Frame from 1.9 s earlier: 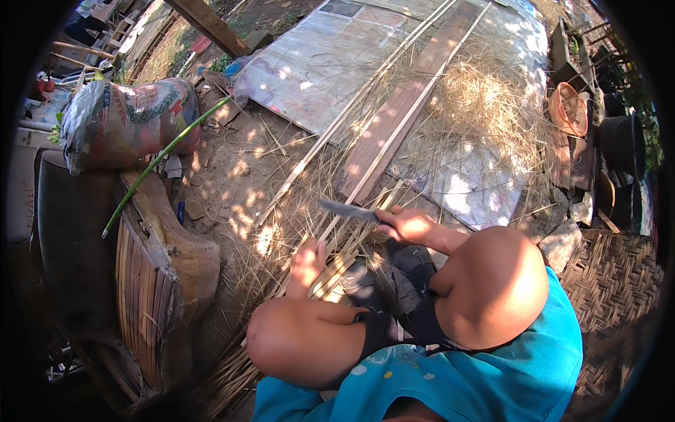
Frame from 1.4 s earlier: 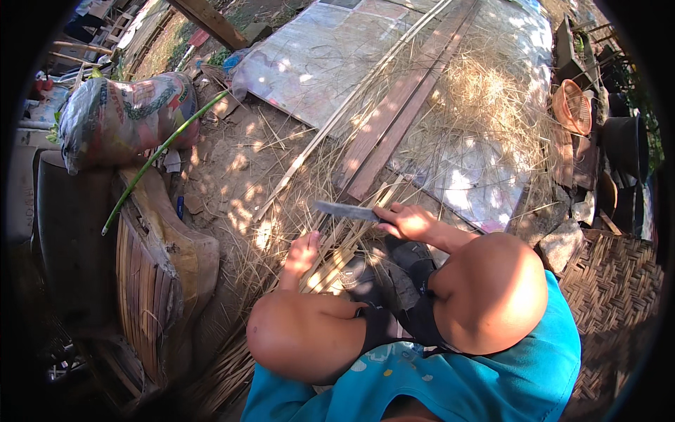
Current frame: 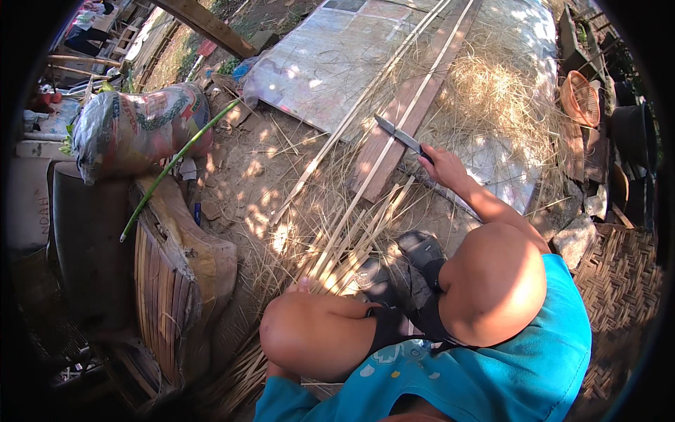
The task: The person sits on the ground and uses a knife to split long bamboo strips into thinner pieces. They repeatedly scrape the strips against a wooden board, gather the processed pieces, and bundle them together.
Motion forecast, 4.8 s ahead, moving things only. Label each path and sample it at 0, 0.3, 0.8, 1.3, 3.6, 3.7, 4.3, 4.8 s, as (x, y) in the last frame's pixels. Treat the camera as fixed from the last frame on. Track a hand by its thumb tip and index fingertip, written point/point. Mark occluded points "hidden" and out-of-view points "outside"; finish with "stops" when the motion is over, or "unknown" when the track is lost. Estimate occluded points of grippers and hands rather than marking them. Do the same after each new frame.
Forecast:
knife with black handle: (408, 141) (413, 131) (440, 110) (435, 113) (438, 96) (434, 97) (448, 103) (442, 98)
long thin bamboo strip: (388, 145) (391, 138) (384, 141) (391, 129) (366, 186) (365, 186) (370, 163) (352, 208)
left hand: (305, 279)/(308, 291) (320, 260)/(324, 270) (310, 270)/(312, 278) (329, 240)/(332, 249) (315, 264)/(317, 274) (314, 265)/(316, 275) (328, 242)/(328, 246) (320, 268)/(319, 275)
right hand: (419, 165)/(421, 154) (429, 149)/(431, 137) (449, 127)/(451, 121) (442, 130)/(447, 129) (443, 119)/(447, 114) (439, 122)/(443, 116) (451, 124)/(454, 121) (443, 119)/(448, 119)

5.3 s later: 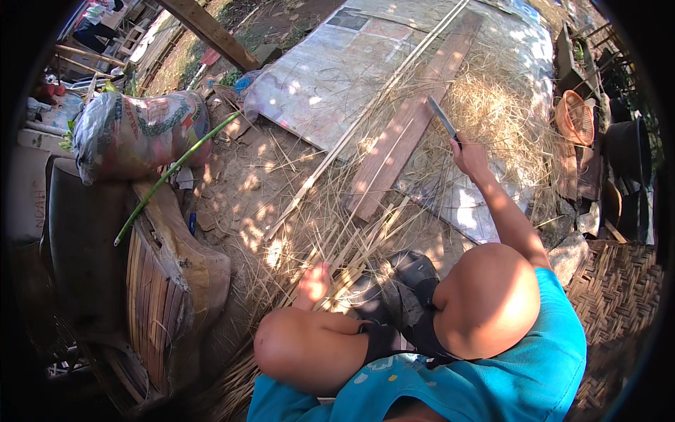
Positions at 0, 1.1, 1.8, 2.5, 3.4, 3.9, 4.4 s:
knife with black handle: (446, 123) (446, 131) (433, 145) (435, 186) (423, 190) (410, 197) (413, 189)
long thin bamboo strip: (353, 211) (344, 237) (313, 289) hidden hidden hidden hidden
handful of thin bamboo slivers: hidden hidden hidden (277, 277) (246, 289) (267, 239) (257, 214)
left hand: (330, 265)/(326, 267) (322, 275)/(321, 282) (296, 301)/(297, 306) (331, 197)/(310, 185) (256, 290)/(246, 299) (298, 238)/(282, 242) (285, 233)/(282, 228)
right hand: (446, 147)/(451, 146) (444, 153)/(447, 152) (441, 165)/(445, 156) (439, 203)/(441, 195) (428, 211)/(428, 197) (424, 220)/(424, 205) (424, 215)/(425, 200)

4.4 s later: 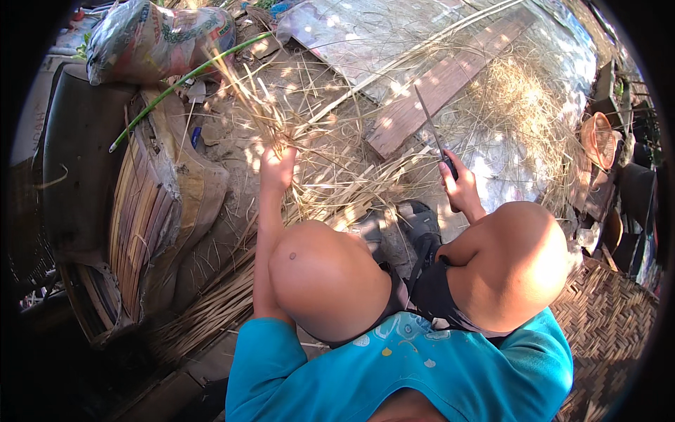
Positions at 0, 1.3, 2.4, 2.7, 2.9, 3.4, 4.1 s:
knife with black handle: (437, 139) (542, 217) (594, 224) (575, 222) (548, 131) (579, 194) (601, 194)
handful of thin bamboo slivers: (272, 127) (564, 46) hidden hidden hidden hidden hidden
tangled heap of bamboo shavings: (519, 97) (519, 97) (589, 145) (583, 146) (601, 170) (581, 172) (578, 176)
right hand: (443, 166)/(446, 153) (538, 227)/(536, 217) (584, 217)/(584, 224) (567, 222)/(580, 208) (553, 150)/(555, 122) (569, 197)/(574, 197) (584, 207)/(592, 206)

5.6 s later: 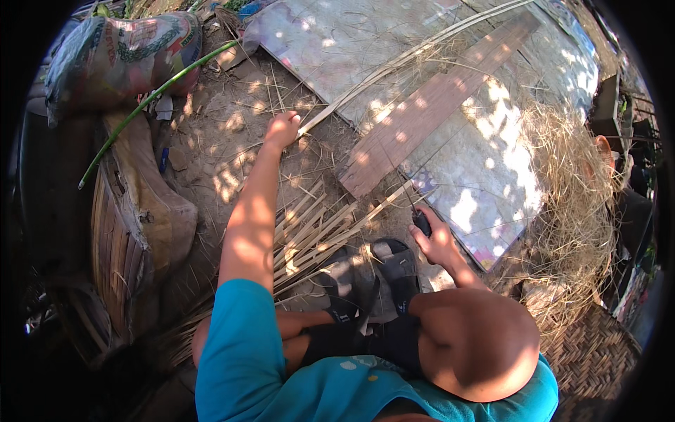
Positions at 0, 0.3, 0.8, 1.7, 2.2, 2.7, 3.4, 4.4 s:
knife with black handle: (415, 209) (436, 175) (412, 180) (416, 158) (333, 250) (376, 180) (397, 174) (417, 169)
long thin bamboo strip: (369, 84) (376, 73) outside (447, 108) stops
left hand: (301, 116)/(297, 111) (317, 121)/(315, 118) (280, 31)/(272, 26) (444, 114)/(437, 117) (444, 108)/(434, 113) (440, 111)/(433, 113) (444, 106)/(433, 111) (338, 198)/(325, 203)
right hand: (413, 228)/(416, 212) (425, 203)/(428, 190) (402, 216)/(407, 203) (416, 191)/(417, 186) (383, 246)/(380, 231) (392, 228)/(385, 213) (406, 203)/(407, 199) (430, 207)/(438, 180)

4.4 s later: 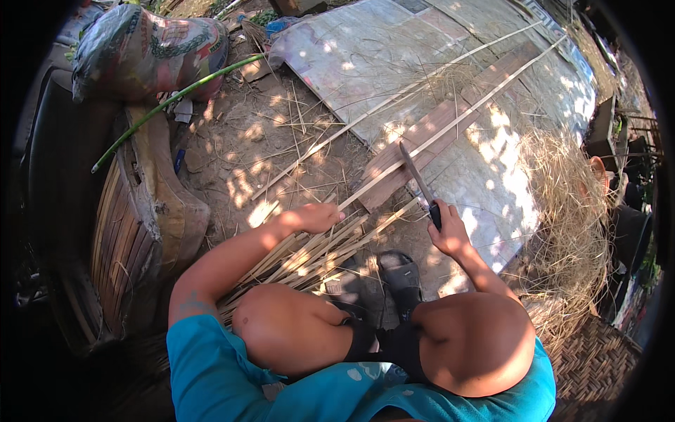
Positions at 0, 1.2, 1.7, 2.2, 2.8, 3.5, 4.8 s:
knife with black handle: (422, 187) (378, 201) (417, 167) (485, 144) (391, 189) (446, 160) (356, 232)
long thin bamboo strip: (448, 128) (446, 130) (423, 138) (431, 154) (426, 145) (416, 143) (425, 141)
left hand: (347, 210)/(334, 216) (325, 234)/(317, 236) (326, 229)/(322, 242) (306, 252)/(300, 258) (290, 254)/(288, 267) (294, 245)/(292, 249) (322, 233)/(315, 237)
right hand: (433, 223)/(440, 198) (417, 201)/(421, 190) (438, 183)/(444, 176) (474, 170)/(478, 167) (414, 204)/(418, 193) (448, 189)/(453, 183) (394, 227)/(396, 212)

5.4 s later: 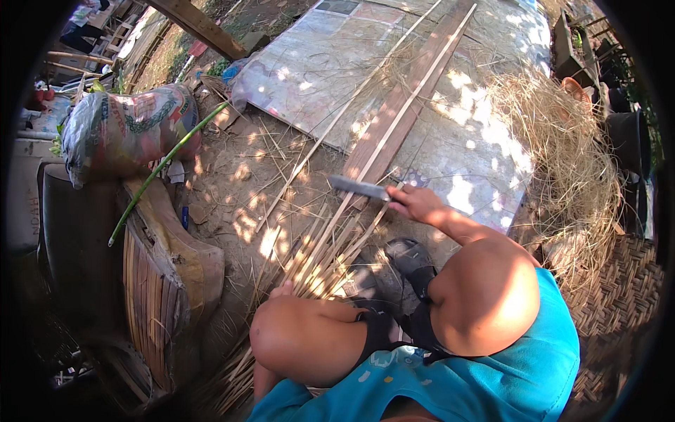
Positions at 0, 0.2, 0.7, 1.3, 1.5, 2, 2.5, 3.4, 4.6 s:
knife with black handle: (369, 191) (366, 195) (460, 106) (447, 109) (358, 200) (353, 230) (363, 197) (435, 111) (438, 114)
long thin bamboo strip: (386, 137) (386, 141) (385, 156) (389, 138) (372, 147) (376, 146) (367, 167) (358, 184) (351, 201)
left hand: (297, 264)/(301, 276) (310, 257)/(313, 268) (296, 274)/(297, 286) (319, 246)/(319, 249) (317, 253)/(316, 259) (319, 248)/(310, 252) (300, 265)/(304, 277) (307, 258)/(307, 265) (308, 269)/(310, 280)
right hand: (405, 189)/(406, 177) (401, 182)/(402, 172) (453, 131)/(457, 131) (450, 135)/(455, 135) (395, 193)/(395, 179) (383, 220)/(380, 206) (396, 190)/(397, 176) (443, 132)/(447, 127) (447, 136)/(452, 135)

